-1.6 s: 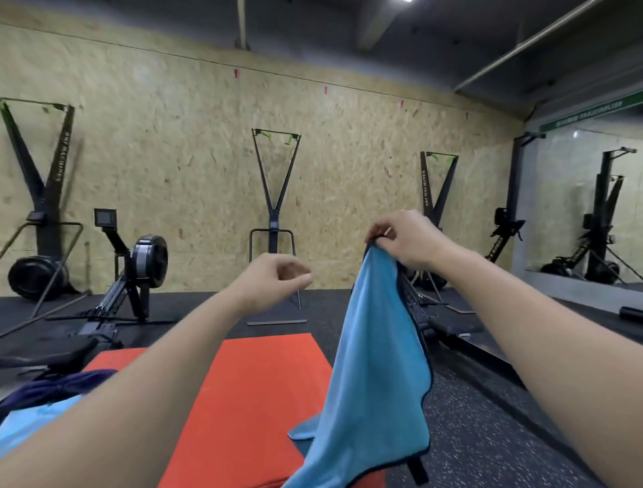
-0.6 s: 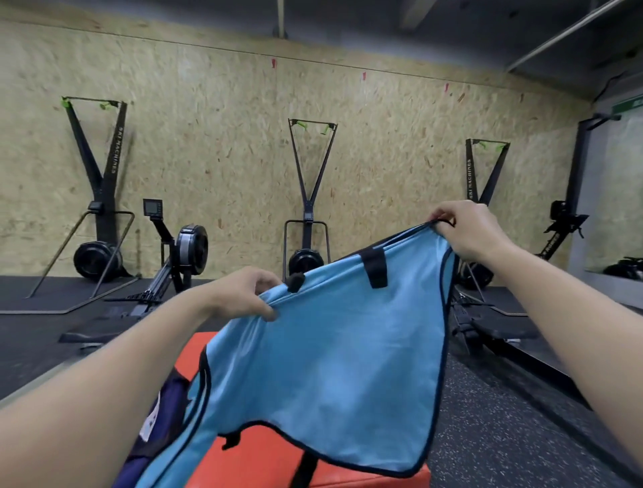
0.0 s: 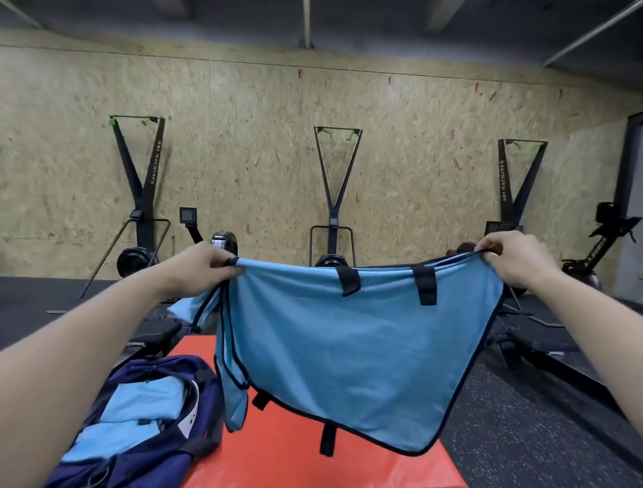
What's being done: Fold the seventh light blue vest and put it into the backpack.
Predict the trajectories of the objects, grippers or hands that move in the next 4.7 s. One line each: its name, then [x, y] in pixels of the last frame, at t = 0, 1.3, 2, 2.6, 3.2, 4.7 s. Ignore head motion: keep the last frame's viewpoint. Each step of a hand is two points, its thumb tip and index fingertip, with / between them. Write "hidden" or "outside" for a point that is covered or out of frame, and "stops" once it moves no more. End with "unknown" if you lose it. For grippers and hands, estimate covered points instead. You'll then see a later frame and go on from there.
light blue vest with black trim: [347, 342] [308, 369] [318, 382] [352, 384] [329, 373] [339, 377]
left hand: [242, 269]/[234, 285] [317, 245]/[321, 250] [225, 253]/[246, 252] [339, 252]/[350, 258] [339, 257]/[350, 257] [276, 223]/[280, 231]
right hand: [482, 255]/[474, 254] [324, 275]/[321, 267] [404, 279]/[412, 262] [357, 254]/[355, 238] [356, 249]/[342, 259] [389, 216]/[393, 211]

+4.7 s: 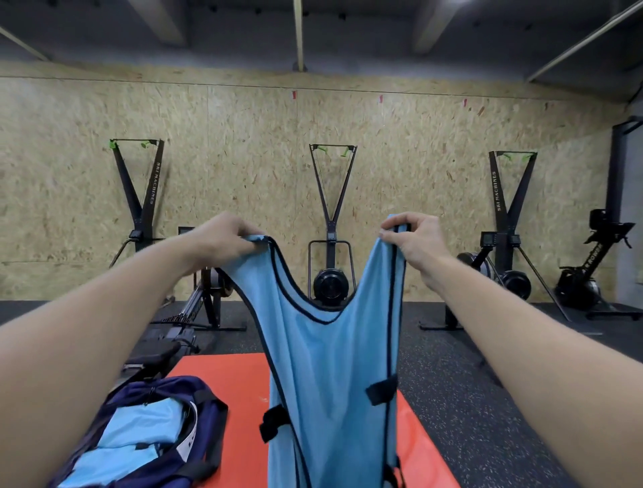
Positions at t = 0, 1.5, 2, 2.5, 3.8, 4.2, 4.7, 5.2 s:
light blue vest with black trim: [334, 392] [305, 446] [306, 441] [308, 444] [312, 429] [310, 430] [310, 432] [310, 419]
left hand: [269, 244]/[274, 252] [231, 306]/[251, 310] [252, 349]/[266, 351] [266, 391]/[262, 386] [272, 392]/[270, 383] [273, 393]/[271, 384] [273, 392]/[269, 391] [280, 424]/[274, 413]
right hand: [377, 234]/[381, 229] [384, 302]/[359, 294] [355, 340]/[337, 338] [344, 388]/[346, 384] [293, 401]/[298, 387] [298, 402]/[305, 389] [345, 400]/[352, 397] [345, 423]/[351, 409]

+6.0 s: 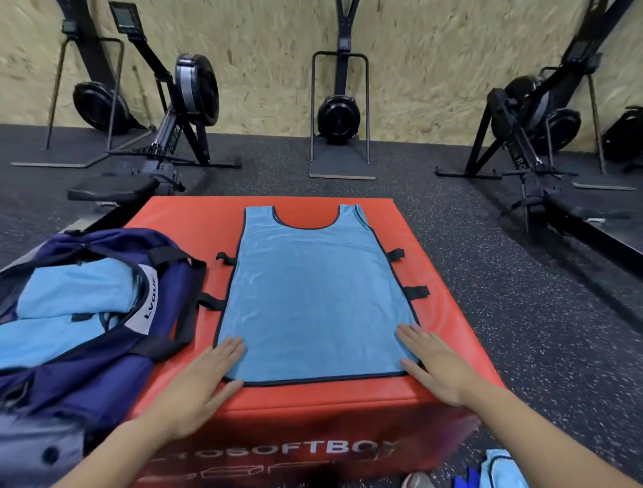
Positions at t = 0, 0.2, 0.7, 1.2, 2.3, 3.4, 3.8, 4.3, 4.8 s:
light blue vest with black trim: [313, 292] [313, 292] [311, 288] [327, 332] [333, 334] [324, 353] [326, 325] [323, 320] [322, 310]
left hand: [241, 382]/[245, 345] [232, 390]/[236, 364] [234, 365]/[235, 368] [218, 366]/[227, 360] [238, 350]/[258, 346] [212, 377]/[238, 342] [233, 292]/[250, 265] [242, 294]/[250, 274] [249, 283]/[242, 256]
right hand: [405, 361]/[397, 329] [403, 372]/[393, 344] [395, 349]/[395, 349] [426, 350]/[419, 350] [430, 363]/[417, 359] [438, 373]/[416, 333] [418, 296]/[404, 268] [405, 295]/[394, 279] [396, 283]/[389, 259]

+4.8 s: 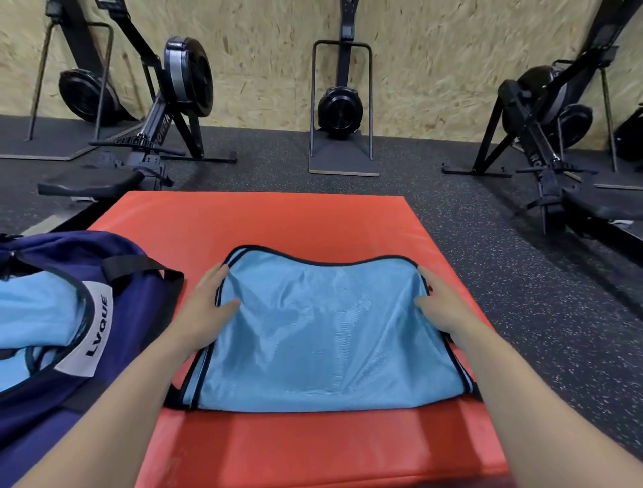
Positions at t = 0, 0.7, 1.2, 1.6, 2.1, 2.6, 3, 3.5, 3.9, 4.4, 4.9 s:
light blue vest with black trim: [325, 332] [322, 333] [327, 337] [327, 335] [345, 343] [362, 374] [361, 370] [324, 320] [324, 315] [320, 356] [321, 361]
left hand: [234, 301]/[226, 266] [251, 329]/[243, 298] [260, 354]/[253, 322] [240, 347]/[236, 308] [236, 361]/[242, 330] [246, 423]/[257, 383] [256, 380]/[257, 338] [260, 278]/[255, 264] [278, 348]/[274, 310] [229, 455]/[250, 403] outside/[208, 476]
right hand: [419, 302]/[409, 271] [390, 316]/[399, 291] [369, 338]/[371, 307] [404, 297]/[404, 284] [430, 318]/[424, 318] [465, 383]/[474, 355] [440, 370]/[438, 331] [409, 365]/[401, 329] [404, 371]/[396, 335] [437, 467]/[401, 391] outside/[454, 463]

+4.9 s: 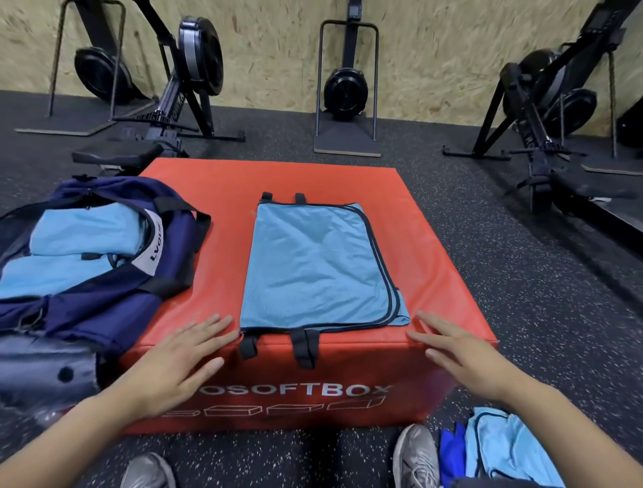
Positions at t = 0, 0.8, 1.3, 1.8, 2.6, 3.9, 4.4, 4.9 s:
light blue vest with black trim: [315, 264] [313, 263] [328, 289] [318, 306] [315, 294] [317, 286] [315, 288] [324, 266]
left hand: [221, 359]/[239, 331] [237, 336]/[259, 314] [200, 271]/[230, 271] [246, 294]/[253, 272] [279, 287]/[275, 266] [294, 293]/[286, 266] [264, 278]/[261, 262] [268, 280]/[266, 272]
right hand: [426, 353]/[405, 333] [405, 327]/[391, 316] [424, 283]/[420, 273] [377, 280]/[375, 258] [315, 276]/[312, 258] [319, 286]/[318, 264] [333, 262]/[325, 253] [334, 254]/[331, 240]

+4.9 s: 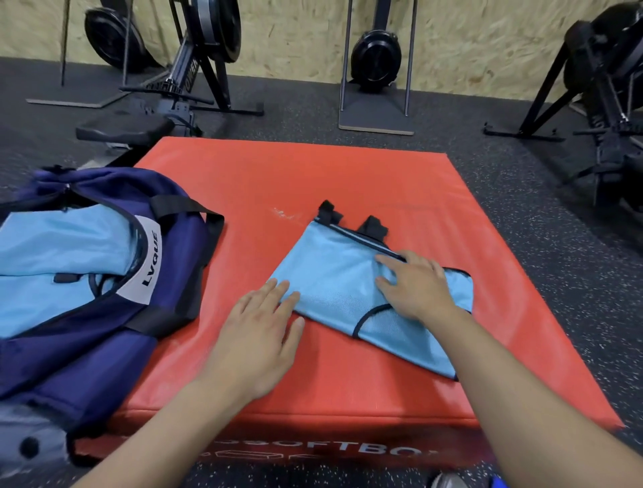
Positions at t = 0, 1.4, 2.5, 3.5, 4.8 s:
light blue vest with black trim: [372, 297] [396, 328] [406, 361] [381, 329] [383, 328]
left hand: [298, 320]/[294, 301] [312, 418]/[318, 383] [343, 426]/[346, 413] [325, 324]/[313, 299] [283, 336]/[287, 310]
right hand: [380, 275]/[376, 254] [513, 450]/[482, 416] [508, 401]/[501, 404] [389, 290]/[394, 253] [323, 299]/[335, 262]

